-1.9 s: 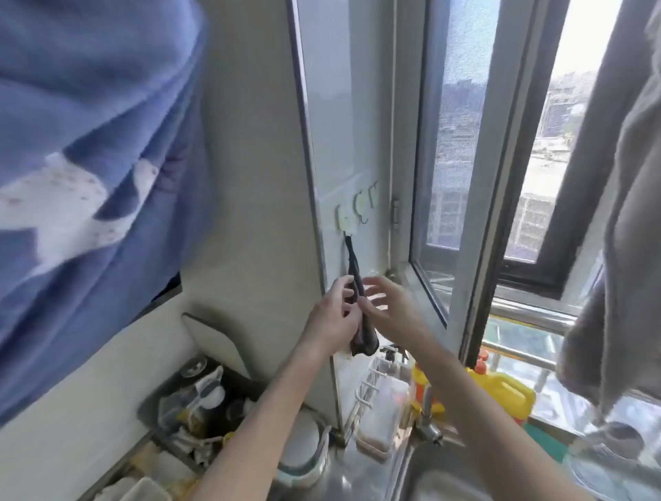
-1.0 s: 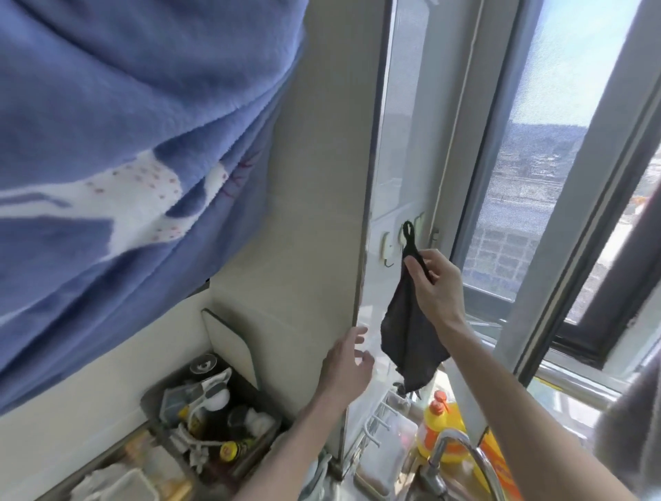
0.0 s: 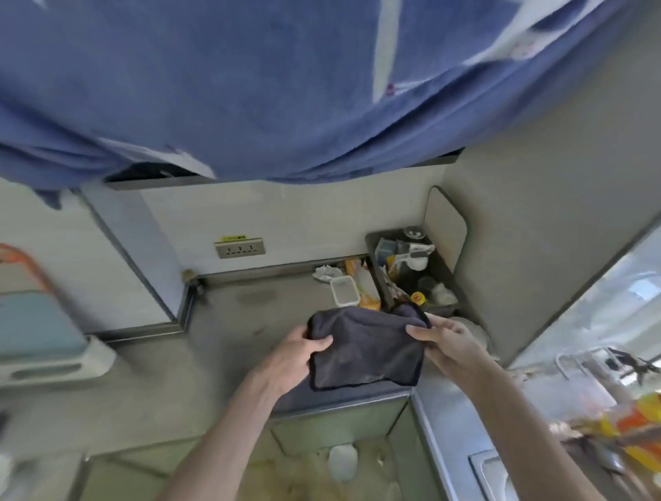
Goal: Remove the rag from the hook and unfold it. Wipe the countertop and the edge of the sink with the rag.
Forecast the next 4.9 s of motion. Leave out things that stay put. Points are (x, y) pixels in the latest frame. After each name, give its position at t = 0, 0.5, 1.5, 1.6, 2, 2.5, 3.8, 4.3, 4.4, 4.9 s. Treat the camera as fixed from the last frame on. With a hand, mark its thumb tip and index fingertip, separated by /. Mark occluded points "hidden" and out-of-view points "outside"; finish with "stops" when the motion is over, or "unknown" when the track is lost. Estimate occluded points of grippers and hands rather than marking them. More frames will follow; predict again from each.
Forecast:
dark gray rag with hanging loop: (367, 348) (273, 330) (256, 302) (255, 297) (246, 277) (253, 285) (306, 334) (316, 351) (318, 353) (325, 374)
left hand: (334, 341)/(338, 326) (241, 302)/(242, 311) (209, 283)/(211, 282) (206, 281)/(209, 281) (193, 259)/(197, 260) (203, 279)/(215, 279) (202, 364)/(199, 332) (224, 398)/(215, 368) (228, 407)/(216, 369) (226, 414)/(213, 369)
right hand: (407, 331)/(402, 322) (322, 293)/(320, 288) (304, 281)/(301, 275) (301, 273)/(301, 273) (289, 241)/(293, 255) (290, 263)/(288, 257) (314, 317)/(312, 319) (320, 339)/(317, 339) (323, 342)/(322, 342) (309, 384)/(321, 365)

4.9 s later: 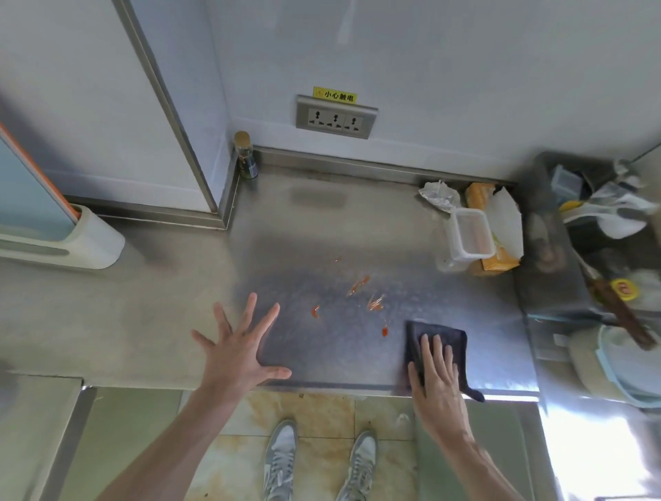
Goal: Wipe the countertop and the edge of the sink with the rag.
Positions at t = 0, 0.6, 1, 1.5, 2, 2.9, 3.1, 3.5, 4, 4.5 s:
dark gray rag with hanging loop: (437, 354) (399, 297) (420, 311) (340, 304) (382, 266) (375, 251) (315, 273) (385, 300) (319, 250) (350, 270)
left hand: (292, 374)/(274, 304) (293, 373)/(274, 308) (295, 370)/(273, 309) (293, 371)/(274, 301) (293, 371)/(273, 301) (292, 374)/(272, 303) (293, 372)/(263, 296) (293, 375)/(257, 302) (292, 380)/(260, 303) (294, 371)/(252, 294)
right hand: (412, 362)/(429, 336) (381, 304)/(386, 281) (401, 315)/(411, 291) (328, 330)/(325, 299) (364, 276)/(371, 253) (355, 262)/(364, 239) (299, 296)/(299, 266) (370, 323)/(372, 291) (304, 270)/(307, 243) (328, 286)/(336, 259)

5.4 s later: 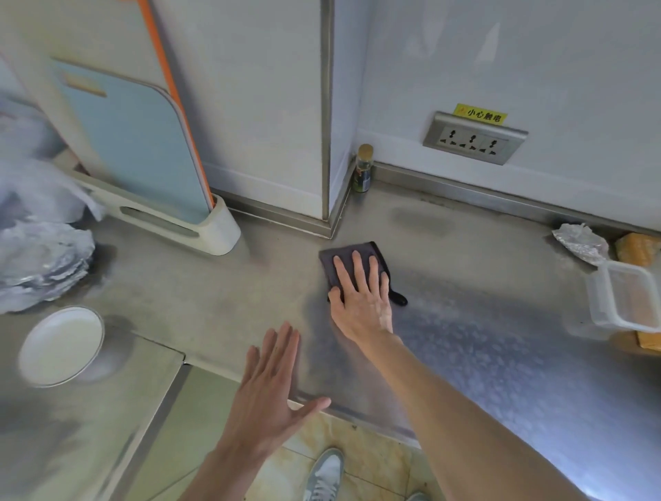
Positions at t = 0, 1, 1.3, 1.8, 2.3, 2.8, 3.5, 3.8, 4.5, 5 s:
dark gray rag with hanging loop: (353, 271) (310, 295) (314, 309) (521, 399) (392, 350) (533, 403) (607, 454) outside outside outside
left hand: (329, 393)/(292, 326) (259, 367)/(253, 341) (250, 350)/(254, 354) (267, 347)/(272, 342) (305, 395)/(310, 407) (347, 390)/(355, 389) (402, 406)/(412, 367) (501, 426)/(492, 391) (653, 497)/outside outside
right hand: (337, 287)/(341, 256) (302, 319)/(297, 284) (310, 333)/(300, 301) (491, 413)/(509, 374) (373, 383)/(374, 338) (505, 417)/(513, 374) (576, 465)/(586, 427) outside outside outside

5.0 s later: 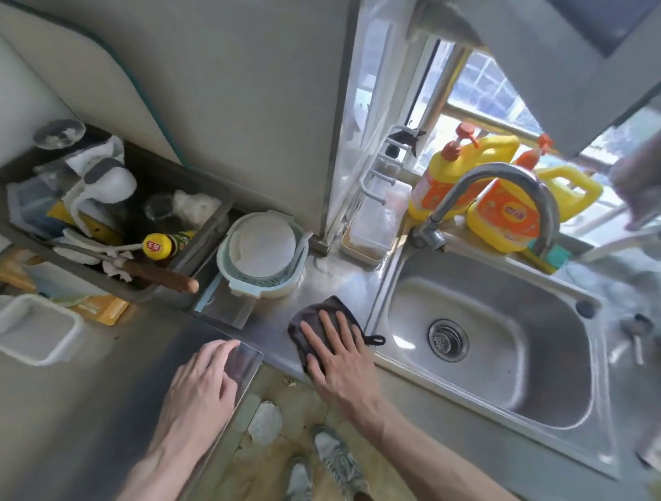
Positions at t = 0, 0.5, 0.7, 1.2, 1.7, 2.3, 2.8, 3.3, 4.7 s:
dark gray rag with hanging loop: (324, 330) (355, 294) (341, 281) (347, 391) (522, 468) (654, 494) (533, 430) (421, 374) (502, 329)
left hand: (222, 382)/(234, 351) (264, 377)/(284, 345) (261, 383)/(282, 351) (297, 383)/(310, 352) (368, 391)/(382, 364) (422, 392)/(430, 361) (385, 379)/(396, 349) (358, 326)/(378, 305) (449, 315)/(477, 296)
right hand: (309, 354)/(304, 319) (339, 308)/(343, 281) (326, 294)/(327, 268) (353, 433)/(334, 393) (509, 495)/(511, 451) (628, 494)/(639, 460) (528, 449)/(527, 416) (417, 398)/(417, 364) (530, 315)/(507, 308)

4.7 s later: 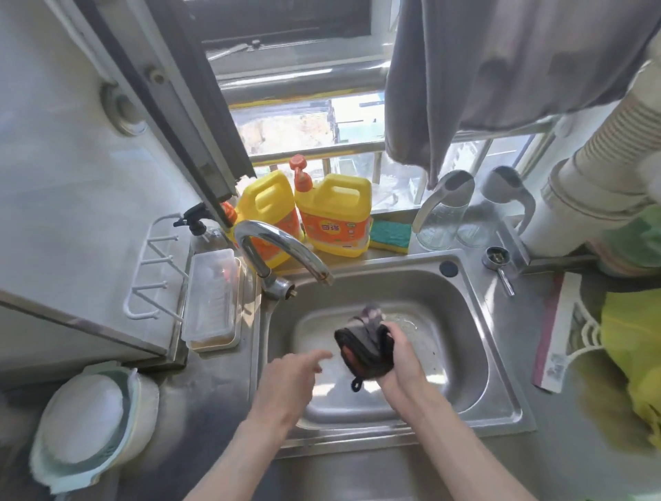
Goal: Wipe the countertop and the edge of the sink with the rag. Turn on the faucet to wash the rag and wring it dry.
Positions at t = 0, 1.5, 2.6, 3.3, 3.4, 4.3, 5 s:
dark gray rag with hanging loop: (365, 350) (342, 330) (370, 342) (369, 332) (361, 333) (337, 336) (343, 328)
left hand: (310, 367)/(328, 331) (318, 300)/(341, 317) (355, 340)/(358, 328) (343, 336)/(358, 314) (334, 339)/(349, 315) (305, 319)/(317, 314) (319, 312)/(328, 311)
right hand: (381, 321)/(361, 325) (347, 299)/(335, 314) (370, 326)/(378, 335) (388, 307)/(377, 311) (383, 309)/(369, 315) (364, 322)/(351, 329) (371, 342)/(359, 323)

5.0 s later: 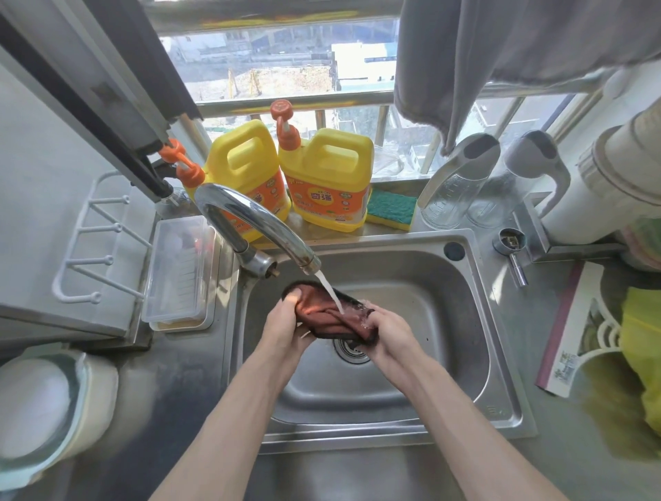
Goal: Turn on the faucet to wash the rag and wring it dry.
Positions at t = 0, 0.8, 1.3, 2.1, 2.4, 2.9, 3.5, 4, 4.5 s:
dark gray rag with hanging loop: (330, 315) (334, 315) (336, 315) (335, 317) (327, 320) (336, 320) (332, 315) (341, 320) (348, 324)
left hand: (304, 296)/(314, 294) (330, 307)/(345, 310) (337, 303)/(338, 308) (314, 299)/(319, 309) (310, 323)/(301, 286) (325, 309)/(325, 301) (306, 281)/(339, 302) (335, 295)/(348, 300) (334, 299)/(357, 307)
right hand: (362, 332)/(348, 310) (324, 295)/(320, 313) (338, 283)/(333, 294) (356, 320)/(348, 304) (349, 307)/(354, 293) (359, 297)/(341, 298) (352, 319)/(340, 286) (318, 292)/(324, 315) (354, 289)/(347, 301)

